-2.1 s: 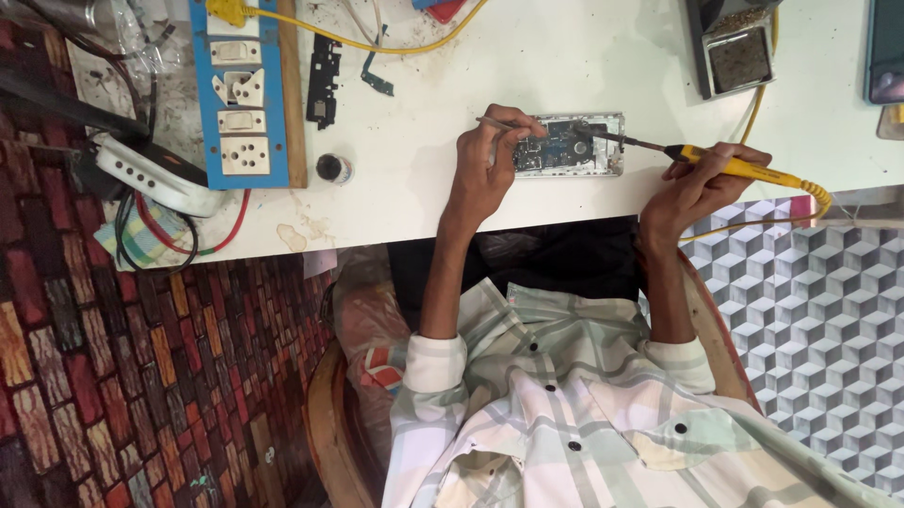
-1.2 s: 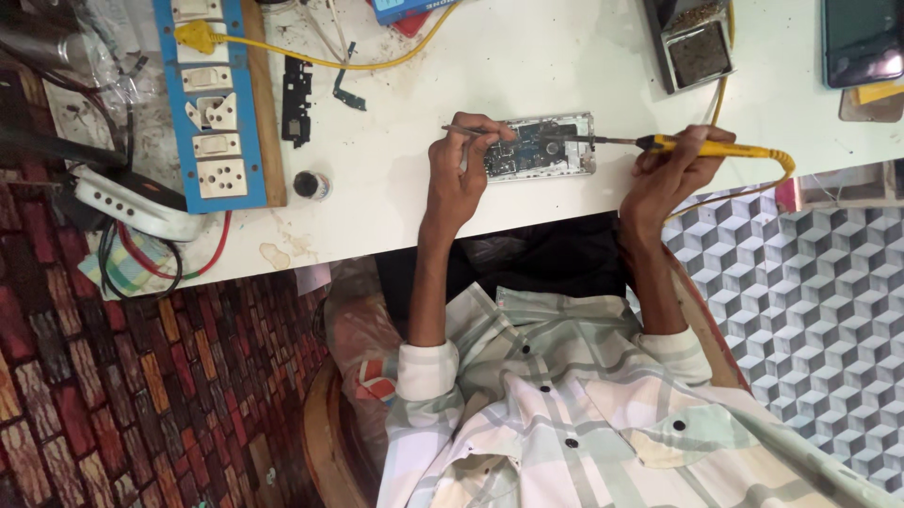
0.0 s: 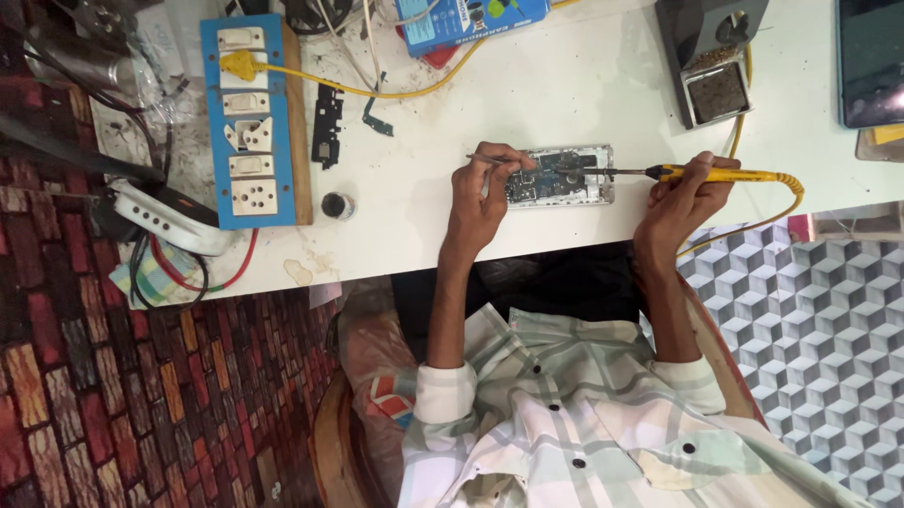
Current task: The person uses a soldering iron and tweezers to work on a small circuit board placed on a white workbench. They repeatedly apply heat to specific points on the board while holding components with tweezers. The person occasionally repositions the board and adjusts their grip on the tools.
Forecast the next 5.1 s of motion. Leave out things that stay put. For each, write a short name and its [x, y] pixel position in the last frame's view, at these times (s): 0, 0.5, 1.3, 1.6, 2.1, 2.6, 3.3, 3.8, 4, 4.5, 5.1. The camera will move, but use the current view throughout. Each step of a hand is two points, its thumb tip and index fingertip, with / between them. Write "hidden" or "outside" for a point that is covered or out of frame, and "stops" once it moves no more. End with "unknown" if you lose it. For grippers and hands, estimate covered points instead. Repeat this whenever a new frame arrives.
metal tweezers: [496, 159] [495, 159] [494, 160] [495, 161] [497, 161] [498, 162] [498, 161] [503, 165] [500, 164] [506, 160] [519, 159]
right hand: [709, 155]/[696, 164] [707, 156]/[695, 167] [708, 155]/[695, 165] [705, 156]/[694, 166] [701, 157]/[690, 165] [697, 153]/[689, 159] [703, 158]/[691, 165] [699, 160]/[691, 167] [696, 158]/[688, 166] [690, 154]/[681, 162] [686, 156]/[677, 164]

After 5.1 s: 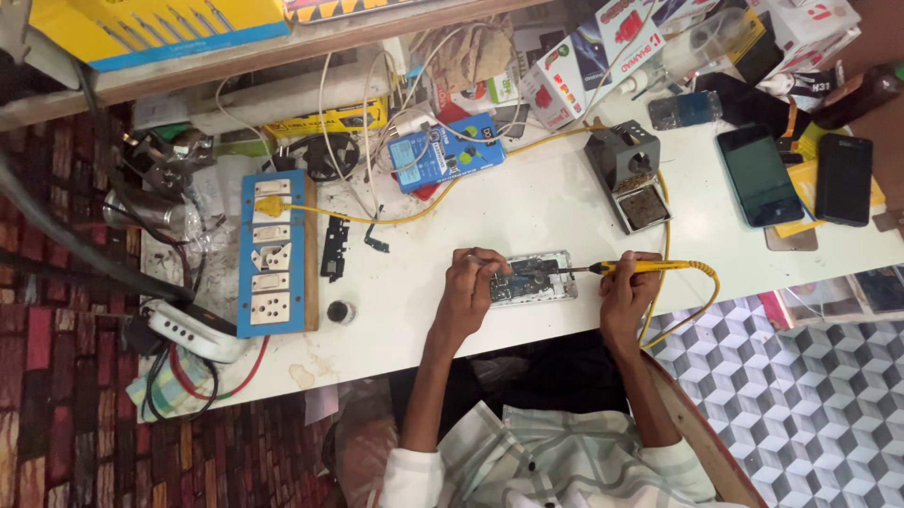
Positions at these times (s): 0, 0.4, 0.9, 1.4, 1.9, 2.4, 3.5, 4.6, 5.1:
metal tweezers: [487, 265] [469, 258] [453, 261] [460, 260] [468, 261] [489, 270] [475, 262] [472, 271] [467, 267]
left hand: [490, 262]/[494, 271] [478, 253]/[488, 254] [457, 251]/[468, 249] [463, 251]/[475, 249] [474, 258]/[485, 258] [488, 263]/[503, 263] [480, 255]/[494, 255] [474, 269]/[483, 263] [473, 265]/[485, 262]

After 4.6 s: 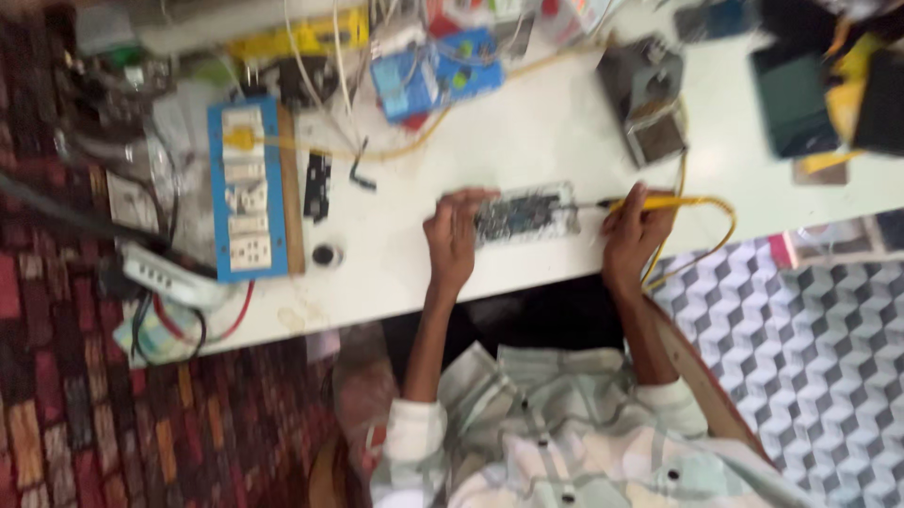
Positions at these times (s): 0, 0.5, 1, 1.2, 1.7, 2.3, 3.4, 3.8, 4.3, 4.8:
right hand: [639, 189]/[633, 200] [643, 183]/[637, 192] [646, 187]/[640, 197] [645, 180]/[640, 190] [646, 184]/[641, 191] [644, 187]/[639, 194] [651, 184]/[643, 196] [648, 186]/[643, 195] [649, 183]/[643, 192] [654, 180]/[647, 192]

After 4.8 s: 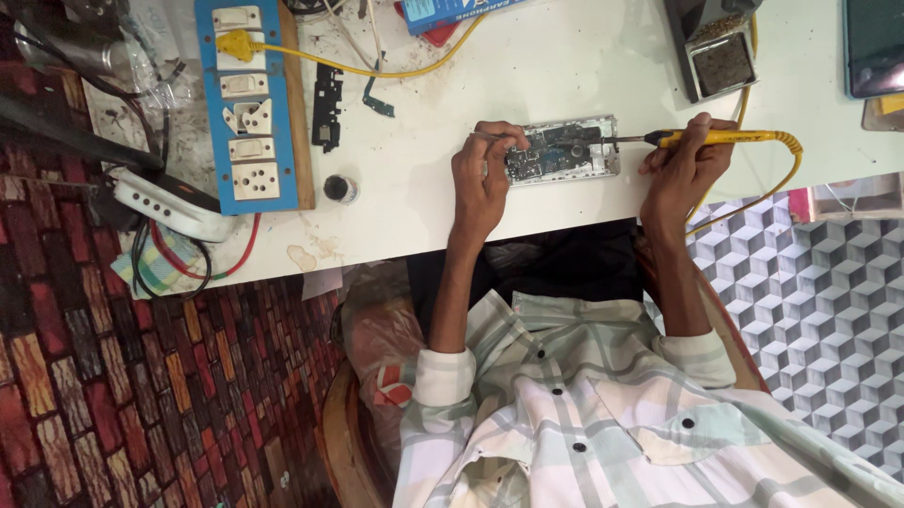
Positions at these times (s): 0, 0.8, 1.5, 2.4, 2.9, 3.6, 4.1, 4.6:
yellow soldering iron: [688, 137] [684, 138] [688, 141] [687, 139] [694, 139] [689, 140] [703, 141] [704, 146]
right hand: [707, 116]/[694, 131] [701, 118]/[691, 132] [709, 121]/[696, 133] [706, 119]/[695, 133] [714, 118]/[701, 130] [708, 120]/[695, 133] [730, 123]/[714, 139] [727, 133]/[713, 139]

